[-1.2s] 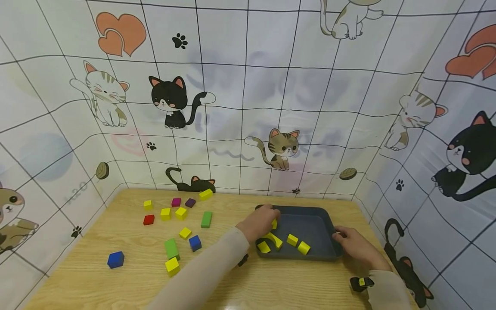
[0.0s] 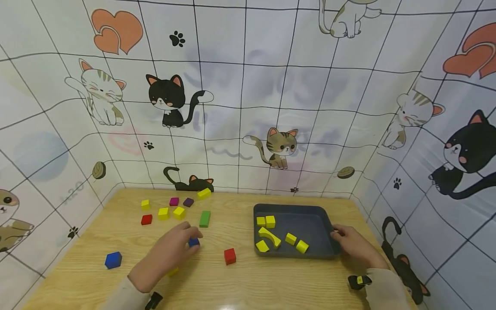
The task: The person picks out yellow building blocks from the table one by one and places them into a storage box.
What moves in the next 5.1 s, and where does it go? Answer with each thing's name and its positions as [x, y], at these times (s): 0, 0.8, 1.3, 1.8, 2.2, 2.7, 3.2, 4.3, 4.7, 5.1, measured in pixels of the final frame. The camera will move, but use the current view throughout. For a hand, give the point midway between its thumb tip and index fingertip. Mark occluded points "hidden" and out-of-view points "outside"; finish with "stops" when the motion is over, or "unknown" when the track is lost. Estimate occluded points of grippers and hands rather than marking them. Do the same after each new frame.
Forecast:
yellow cube block: [174, 271] [173, 263] [174, 264] [181, 262] [204, 246] [241, 232] [270, 223] [283, 225] stops
left hand: [204, 245] [183, 266] [184, 267] [191, 265] [213, 250] [249, 236] [276, 225] [289, 223] [283, 221] [261, 211]

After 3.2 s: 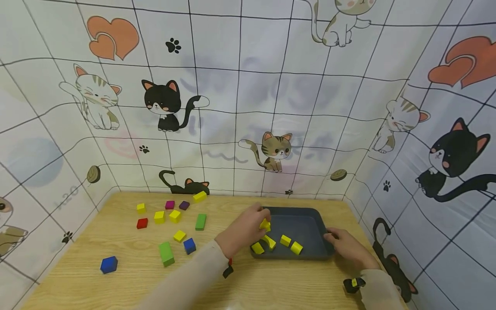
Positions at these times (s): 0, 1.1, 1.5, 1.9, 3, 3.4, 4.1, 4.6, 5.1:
yellow cube block: [265, 226] [278, 227] stops
yellow cube block: [175, 216] [175, 216] [175, 216] [175, 216] [178, 212] [177, 214] [181, 213] [208, 209] [242, 216]
left hand: [271, 227] [284, 225] [278, 223] [256, 213] [186, 214] [182, 216] [187, 214] [213, 212] [249, 220]

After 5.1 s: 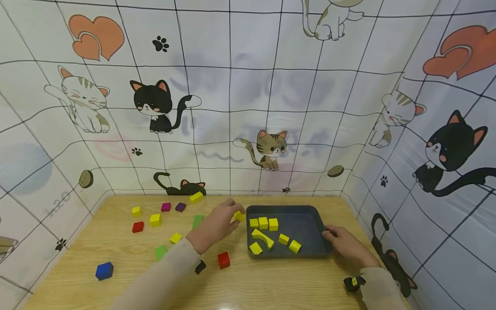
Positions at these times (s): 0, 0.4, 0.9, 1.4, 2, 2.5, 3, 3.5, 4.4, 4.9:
yellow cube block: [239, 216] [266, 226] [274, 231] stops
long yellow rectangular block: [196, 197] [196, 197] [196, 197] [196, 197] [196, 197] [197, 197] [199, 197] [201, 206] stops
left hand: [246, 220] [271, 229] [279, 233] [279, 233] [249, 215] [209, 203] [202, 204] [204, 205] stops

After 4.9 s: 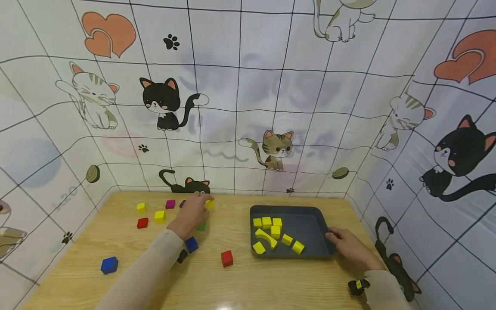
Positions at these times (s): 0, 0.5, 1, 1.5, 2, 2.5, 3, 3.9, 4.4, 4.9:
long yellow rectangular block: [209, 205] [219, 211] [231, 218] [260, 230] [282, 241] [288, 249] [284, 250] stops
left hand: [212, 205] [223, 212] [238, 220] [264, 232] [285, 243] [290, 249] [289, 248] [216, 215] [176, 213] [165, 216]

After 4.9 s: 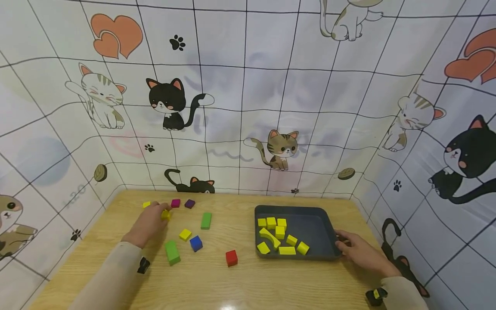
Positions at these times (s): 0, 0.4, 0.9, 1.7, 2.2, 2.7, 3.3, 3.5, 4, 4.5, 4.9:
yellow cube block: [165, 214] [165, 216] [166, 216] [193, 211] [235, 213] [277, 219] [302, 230] [301, 233] stops
left hand: [171, 215] [171, 217] [173, 216] [200, 213] [241, 215] [283, 220] [306, 228] [305, 229] [296, 222] [263, 208] [219, 203]

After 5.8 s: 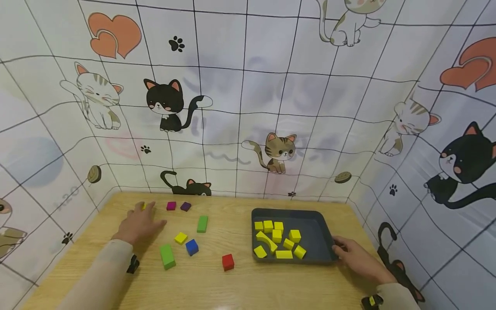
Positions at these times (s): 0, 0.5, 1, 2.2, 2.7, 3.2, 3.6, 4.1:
small yellow block: [144, 207] [152, 214] [156, 212] [206, 209] [239, 209] [272, 216] [290, 218] [292, 226]
left hand: [163, 212] [156, 215] [160, 212] [213, 211] [246, 211] [277, 216] [294, 220] [295, 225]

